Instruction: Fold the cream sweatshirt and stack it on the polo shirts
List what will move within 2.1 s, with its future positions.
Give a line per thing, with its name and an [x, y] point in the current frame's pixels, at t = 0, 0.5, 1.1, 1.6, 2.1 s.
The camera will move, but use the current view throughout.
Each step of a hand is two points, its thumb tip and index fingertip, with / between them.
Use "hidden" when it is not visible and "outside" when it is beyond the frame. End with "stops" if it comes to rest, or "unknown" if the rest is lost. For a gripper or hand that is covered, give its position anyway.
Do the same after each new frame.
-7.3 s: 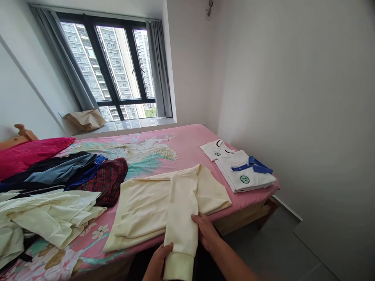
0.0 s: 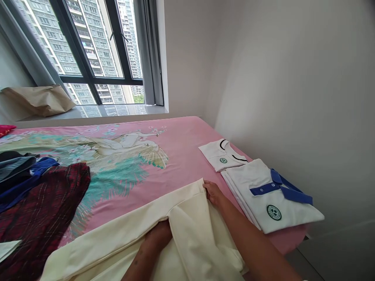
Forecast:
cream sweatshirt: [167, 248] [171, 250] [161, 262] [163, 258] [159, 263]
left hand: [176, 226]/[178, 216] [178, 224]/[177, 214] [142, 241]/[139, 235] [141, 225]/[149, 219] [145, 232]/[136, 216]
right hand: [201, 187]/[197, 182] [193, 192]/[193, 181] [194, 199]/[196, 189] stops

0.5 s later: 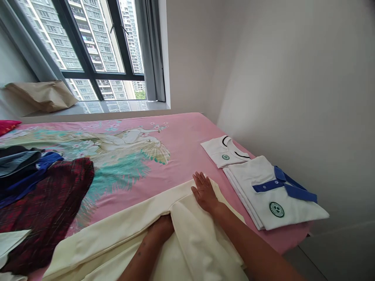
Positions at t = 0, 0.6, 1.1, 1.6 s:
cream sweatshirt: [173, 244] [164, 255] [166, 250] [162, 255]
left hand: [180, 218]/[179, 209] [144, 234]/[142, 228] [144, 219]/[151, 214] [147, 226]/[139, 210]
right hand: [195, 187]/[195, 177] [196, 195]/[198, 185] stops

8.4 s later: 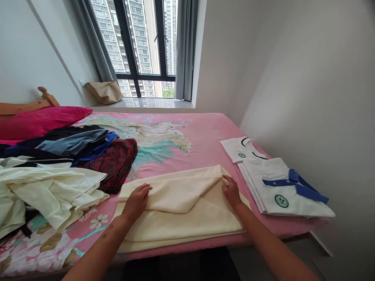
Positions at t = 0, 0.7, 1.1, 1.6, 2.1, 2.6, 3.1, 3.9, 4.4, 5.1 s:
cream sweatshirt: [182, 207] [173, 204] [171, 205] [178, 204] [178, 208] [176, 209] [175, 209] [178, 209] [176, 208] [178, 202]
left hand: [147, 193]/[151, 189] [192, 209]/[193, 202] [188, 206]/[193, 199] [167, 193]/[170, 185] [167, 197]/[161, 184] [156, 199]/[153, 188] [152, 197]/[151, 187] unknown
right hand: [224, 186]/[222, 177] [212, 181]/[207, 178] [214, 178]/[208, 175] [187, 188]/[182, 181] [211, 181]/[216, 174] [192, 214]/[180, 202] [180, 212]/[177, 201] [219, 178]/[215, 177] [220, 177]/[217, 174] [231, 206]/[226, 202]

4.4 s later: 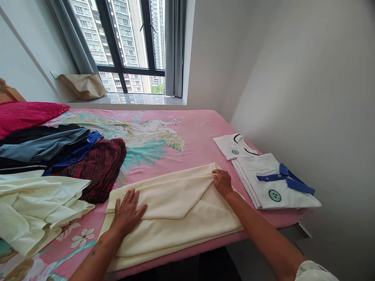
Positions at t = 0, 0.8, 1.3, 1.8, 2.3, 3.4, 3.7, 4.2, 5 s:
cream sweatshirt: [173, 212] [175, 207] [174, 206] [175, 204] [179, 209] [176, 218] [179, 219] [174, 218] [189, 213]
left hand: [143, 205]/[138, 192] [135, 195]/[138, 188] [158, 209]/[159, 198] [180, 232]/[184, 212] [188, 232]/[188, 211] [97, 230]/[101, 231] [91, 238]/[101, 250] [109, 235]/[115, 221] [158, 203]/[152, 189]
right hand: [217, 176]/[213, 173] [230, 206]/[224, 202] [229, 185]/[224, 184] [239, 211]/[236, 210] [198, 214]/[193, 201] [187, 210]/[187, 198] [165, 211]/[163, 200] [133, 201]/[132, 197] [160, 190]/[143, 190]

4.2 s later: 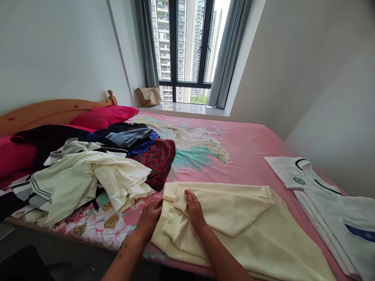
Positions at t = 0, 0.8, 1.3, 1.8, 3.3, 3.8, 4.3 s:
cream sweatshirt: [226, 226] [246, 228] [247, 225] [248, 227] [287, 222] [286, 220] [294, 220]
left hand: [166, 216]/[170, 206] [210, 204]/[203, 189] [214, 211]/[209, 193] [236, 243]/[233, 216] [301, 221]/[286, 203] [306, 221]/[289, 203] [306, 220]/[289, 203]
right hand: [189, 194]/[185, 190] [214, 193]/[196, 187] [222, 192]/[219, 184] [195, 196]/[196, 185] unknown

